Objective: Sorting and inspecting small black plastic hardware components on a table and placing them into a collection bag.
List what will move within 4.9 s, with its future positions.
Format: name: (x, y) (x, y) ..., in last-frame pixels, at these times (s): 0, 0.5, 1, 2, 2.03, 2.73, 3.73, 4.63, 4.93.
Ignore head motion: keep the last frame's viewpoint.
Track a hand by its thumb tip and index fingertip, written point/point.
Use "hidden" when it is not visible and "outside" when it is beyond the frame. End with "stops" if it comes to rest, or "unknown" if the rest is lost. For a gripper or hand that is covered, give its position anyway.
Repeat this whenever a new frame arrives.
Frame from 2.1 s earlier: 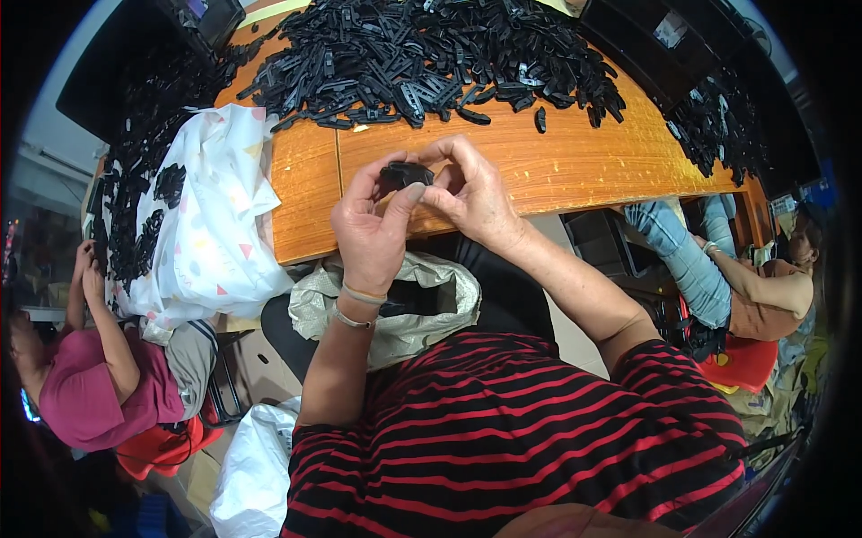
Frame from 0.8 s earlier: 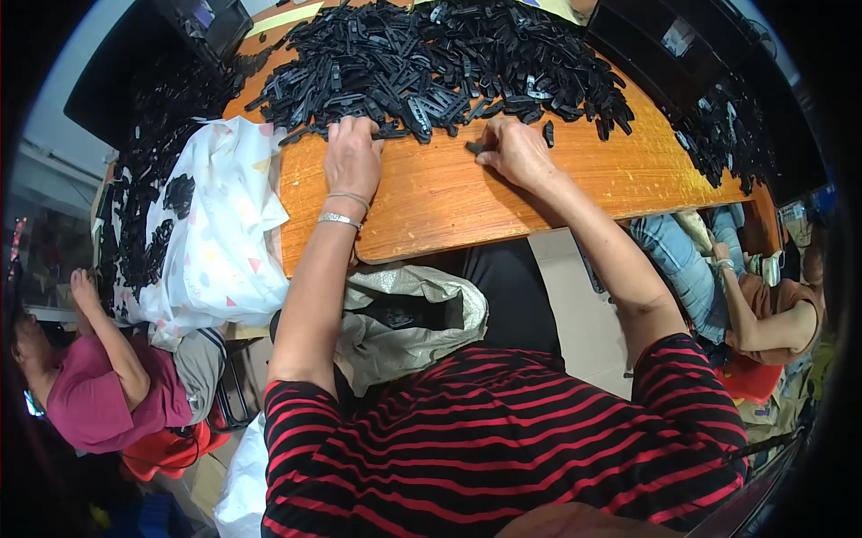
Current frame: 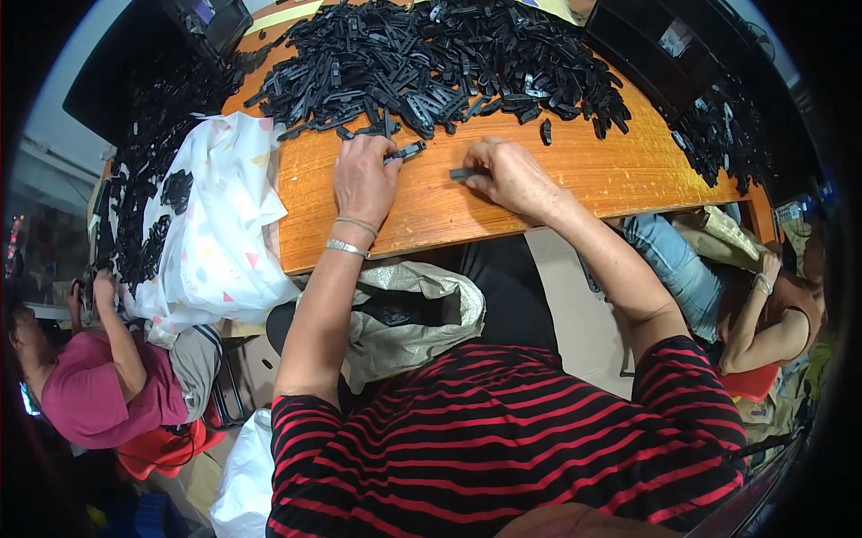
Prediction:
curved black plastic piece: (465, 174) (426, 169) (420, 169) hidden hidden hidden hidden hidden hidden
flat black plastic clip base: (407, 152) (401, 173) (413, 184) hidden hidden hidden hidden hidden hidden
flat black plastic clip base: hidden (353, 136) (353, 136) (353, 136) (353, 136) (354, 151) (390, 177) (400, 201) (390, 205)
curved black plastic piece: hidden hidden hidden hidden hidden (495, 117) (401, 162) (416, 171) (406, 192)
left hand: (397, 159)/(392, 149) (407, 178)/(403, 159) (410, 195)/(400, 174) (364, 240)/(364, 227) (357, 224)/(357, 212) (347, 158)/(348, 144) (399, 185)/(398, 165) (410, 202)/(412, 193) (406, 203)/(410, 195)
right hand: (475, 180)/(472, 164) (429, 178)/(418, 157) (414, 197)/(417, 162) (475, 126)/(476, 118) (480, 120)/(478, 109) (498, 128)/(496, 120) (425, 162)/(411, 149) (427, 182)/(423, 163) (425, 199)/(415, 178)

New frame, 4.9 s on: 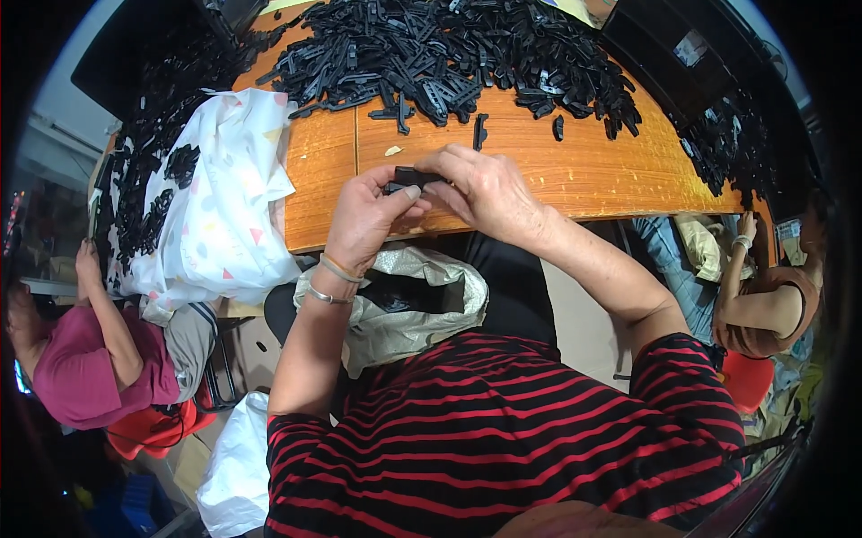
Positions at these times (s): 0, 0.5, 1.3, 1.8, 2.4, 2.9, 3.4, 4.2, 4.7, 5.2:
flat black plastic clip base: (480, 130) (480, 130) (480, 130) (480, 130) (476, 118) (466, 149) (451, 160) (428, 189) hidden hidden
curved black plastic piece: (558, 128) (558, 128) (558, 128) (558, 128) (525, 138) (478, 145) (467, 154) (434, 186) hidden hidden
left hand: (417, 187)/(421, 180) (416, 186)/(421, 172) (410, 186)/(405, 155) (388, 243)/(389, 232) (476, 150)/(480, 134) (465, 160)/(463, 143) (446, 168)/(444, 147) (427, 197)/(418, 168) (419, 185)/(415, 157) (461, 118)/(457, 88)
right hand: (436, 185)/(428, 163) (433, 187)/(430, 172) (417, 190)/(421, 169) (515, 168)/(518, 162) (532, 143)/(525, 129) (483, 154)/(479, 134) (469, 164)/(461, 148) (433, 207)/(444, 183) (500, 156)/(505, 146) (529, 113)/(516, 99)

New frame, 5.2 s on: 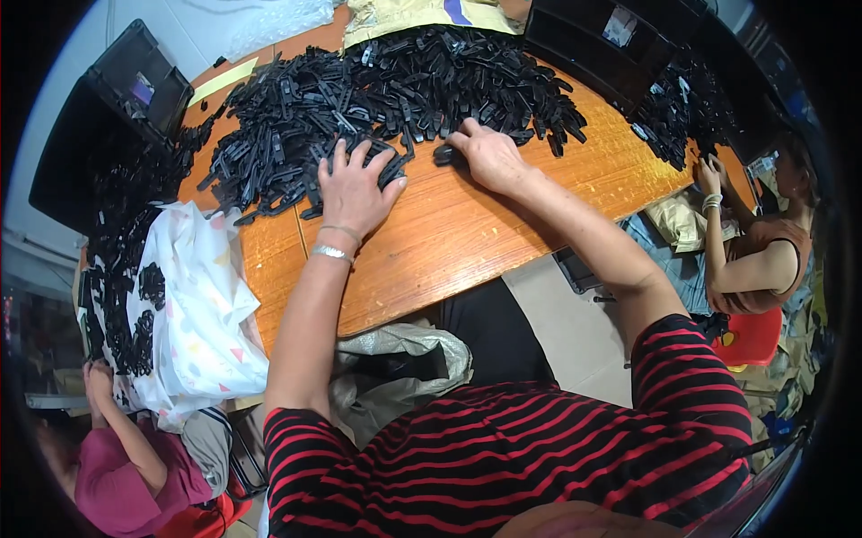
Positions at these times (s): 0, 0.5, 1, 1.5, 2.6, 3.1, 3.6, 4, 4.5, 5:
left hand: (398, 181)/(386, 151) (373, 213)/(365, 185) (367, 208)/(365, 177) (383, 218)/(383, 201) (371, 216)/(368, 204) (371, 212)/(369, 199) (365, 246)/(366, 226) (340, 269)/(336, 249) (365, 242)/(354, 233) (366, 233)/(354, 229)
right hand: (466, 153)/(450, 142) (402, 115)/(388, 106) (406, 152)/(384, 144) (401, 142)/(386, 137) (416, 145)/(412, 121) (435, 131)/(437, 109) (442, 235)/(433, 220) (420, 233)/(412, 213) (418, 215)/(410, 193) (400, 259)/(414, 237)

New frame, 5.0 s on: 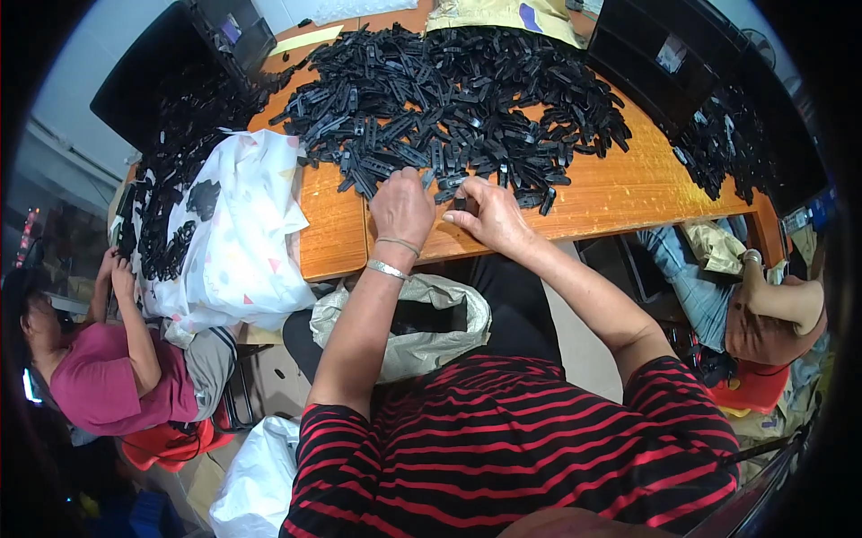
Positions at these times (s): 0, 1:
flat black plastic clip base: (427, 179) (391, 201)
left hand: (420, 187)/(411, 181) (409, 209)/(400, 199)
right hand: (448, 214)/(463, 197) (487, 223)/(473, 211)

